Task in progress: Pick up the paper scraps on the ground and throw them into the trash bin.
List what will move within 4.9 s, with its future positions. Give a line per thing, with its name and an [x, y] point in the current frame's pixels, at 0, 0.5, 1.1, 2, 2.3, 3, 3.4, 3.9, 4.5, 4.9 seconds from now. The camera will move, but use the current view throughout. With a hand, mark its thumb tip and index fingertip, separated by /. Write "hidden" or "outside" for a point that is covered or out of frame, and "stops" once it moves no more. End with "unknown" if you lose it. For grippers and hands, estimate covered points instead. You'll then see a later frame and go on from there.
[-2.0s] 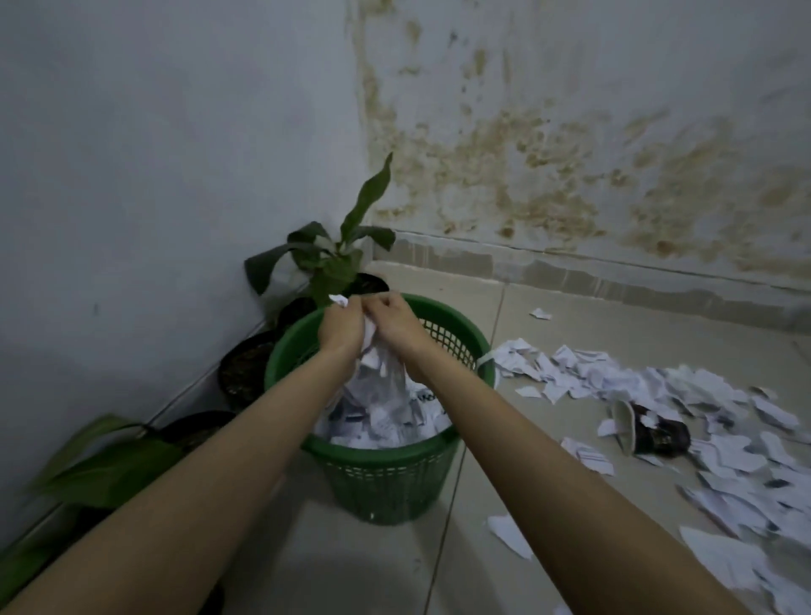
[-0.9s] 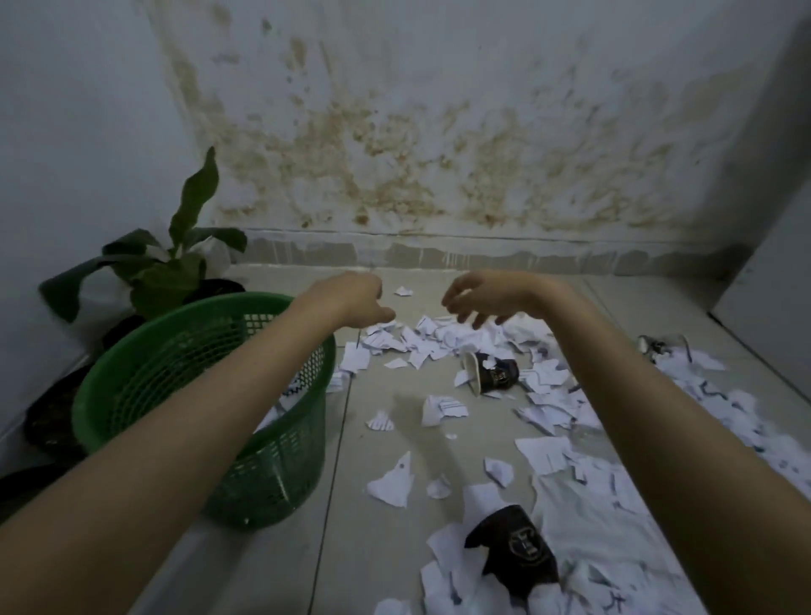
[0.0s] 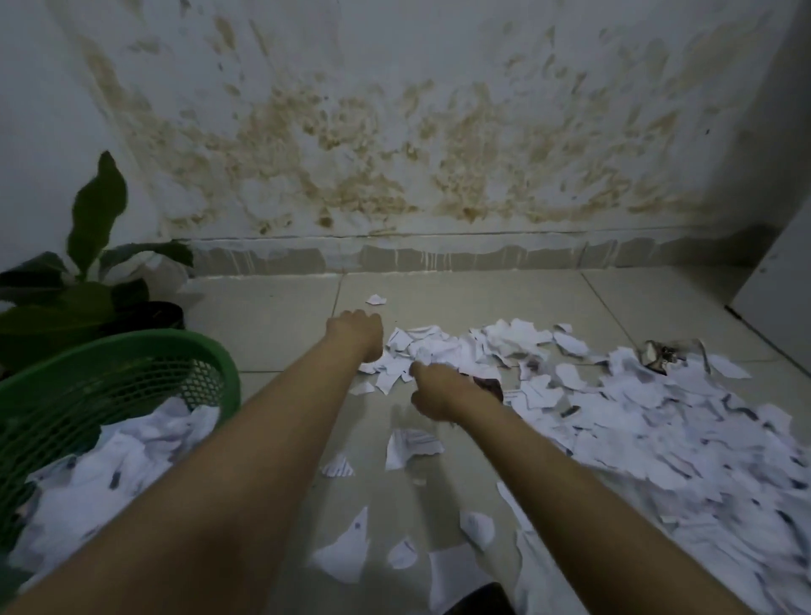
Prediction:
dark paper cup: [482, 602] [482, 602] hidden hidden outside [510, 551] [524, 558] stops
bunch of paper scraps and tissue: hidden hidden hidden hidden hidden hidden outside outside [568, 575] [562, 543]
left hand: [369, 341]/[367, 316] [377, 334]/[373, 312] [381, 318]/[378, 297] [361, 448]/[379, 422] [364, 558]/[374, 532] [397, 607]/[410, 582] outside outside/[474, 584] [551, 583]/[541, 549] [551, 525]/[552, 511]
right hand: [420, 389]/[415, 367] [418, 407]/[422, 402] [421, 413]/[413, 399] [449, 452]/[429, 439] outside/[468, 550] [498, 514]/[534, 471] outside outside [585, 562]/[587, 532] [569, 537]/[573, 526]

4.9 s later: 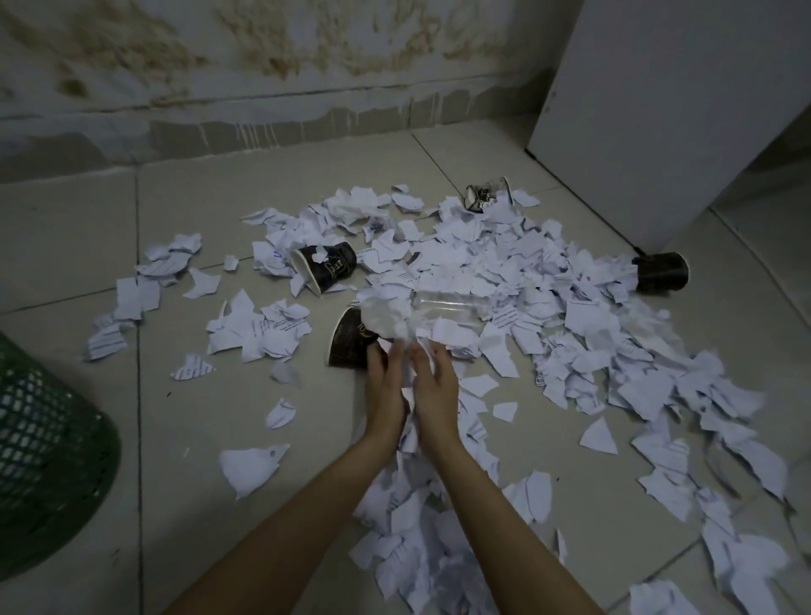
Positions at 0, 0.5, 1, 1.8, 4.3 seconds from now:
bunch of paper scraps and tissue: [405, 353] [411, 314] [435, 287] [406, 246] outside
left hand: [396, 342]/[398, 334] [417, 291]/[427, 319] [440, 260]/[457, 271] [405, 228]/[421, 249] outside
right hand: [410, 345]/[410, 336] [421, 301]/[407, 304] [445, 256]/[437, 255] [421, 227]/[400, 227] outside

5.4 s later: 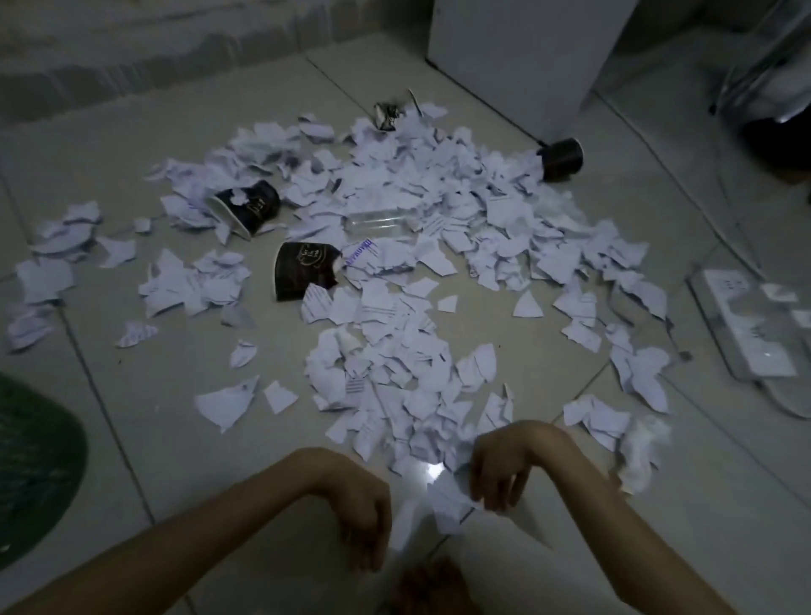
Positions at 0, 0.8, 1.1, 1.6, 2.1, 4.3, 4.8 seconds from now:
crumpled white tissue: [642, 451] [642, 451] [638, 460] [501, 370] hidden hidden hidden
handful of white paper scraps: [399, 393] [399, 393] [399, 393] [399, 393] [429, 361] [351, 280] [253, 228]
left hand: [362, 532]/[369, 552] [401, 443]/[427, 448] [413, 415]/[447, 428] [402, 465]/[441, 477] [372, 374]/[391, 342] [345, 260]/[364, 263] unknown
right hand: [488, 494]/[484, 494] [448, 455]/[436, 460] [625, 436]/[626, 444] [524, 357]/[508, 359] [417, 419]/[468, 322] [331, 249]/[343, 258] [234, 170]/[229, 179]

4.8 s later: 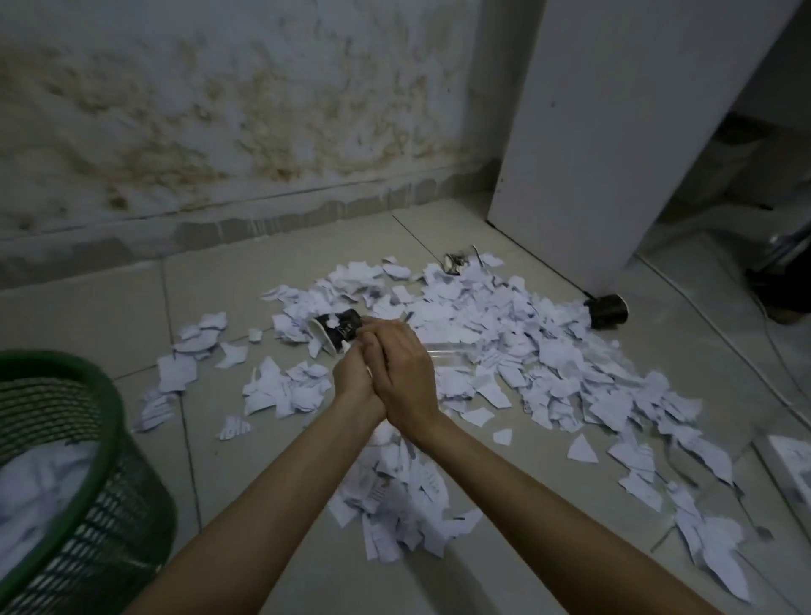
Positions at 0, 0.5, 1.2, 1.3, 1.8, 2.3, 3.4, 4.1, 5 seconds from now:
handful of white paper scraps: [374, 368] [122, 311] [26, 502] [6, 538] stops
handful of white paper scraps: hidden hidden hidden hidden hidden [286, 385] [279, 377] [289, 382] [300, 440]
right hand: [372, 328]/[358, 328] [86, 243]/[103, 275] outside/[12, 469] outside/[31, 473] [10, 435]/[28, 429] [286, 290]/[297, 299] [272, 314]/[278, 311] [268, 343]/[264, 333] [302, 409]/[298, 394]

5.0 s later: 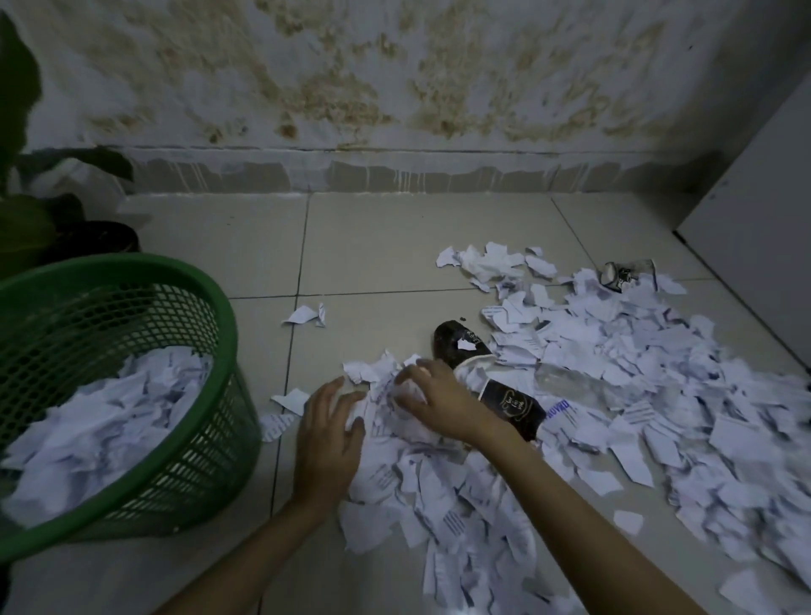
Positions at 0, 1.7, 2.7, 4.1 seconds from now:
handful of white paper scraps: [387, 425] [390, 401] [392, 313] [145, 396]
left hand: [357, 417]/[359, 400] [372, 384]/[387, 373] [368, 260]/[400, 282] [76, 288]/[73, 306]
right hand: [397, 392]/[396, 372] [389, 383]/[377, 371] [395, 254]/[380, 299] [50, 262]/[54, 274]

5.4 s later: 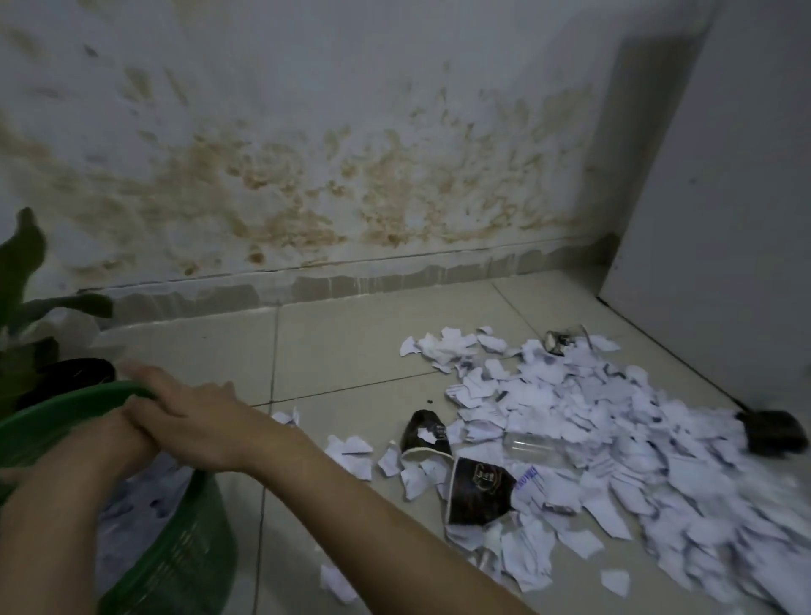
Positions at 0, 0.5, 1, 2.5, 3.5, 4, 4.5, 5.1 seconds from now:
handful of white paper scraps: [558, 393] [558, 393] [558, 393] [588, 382] [610, 358] [602, 330] [602, 329] [569, 278]

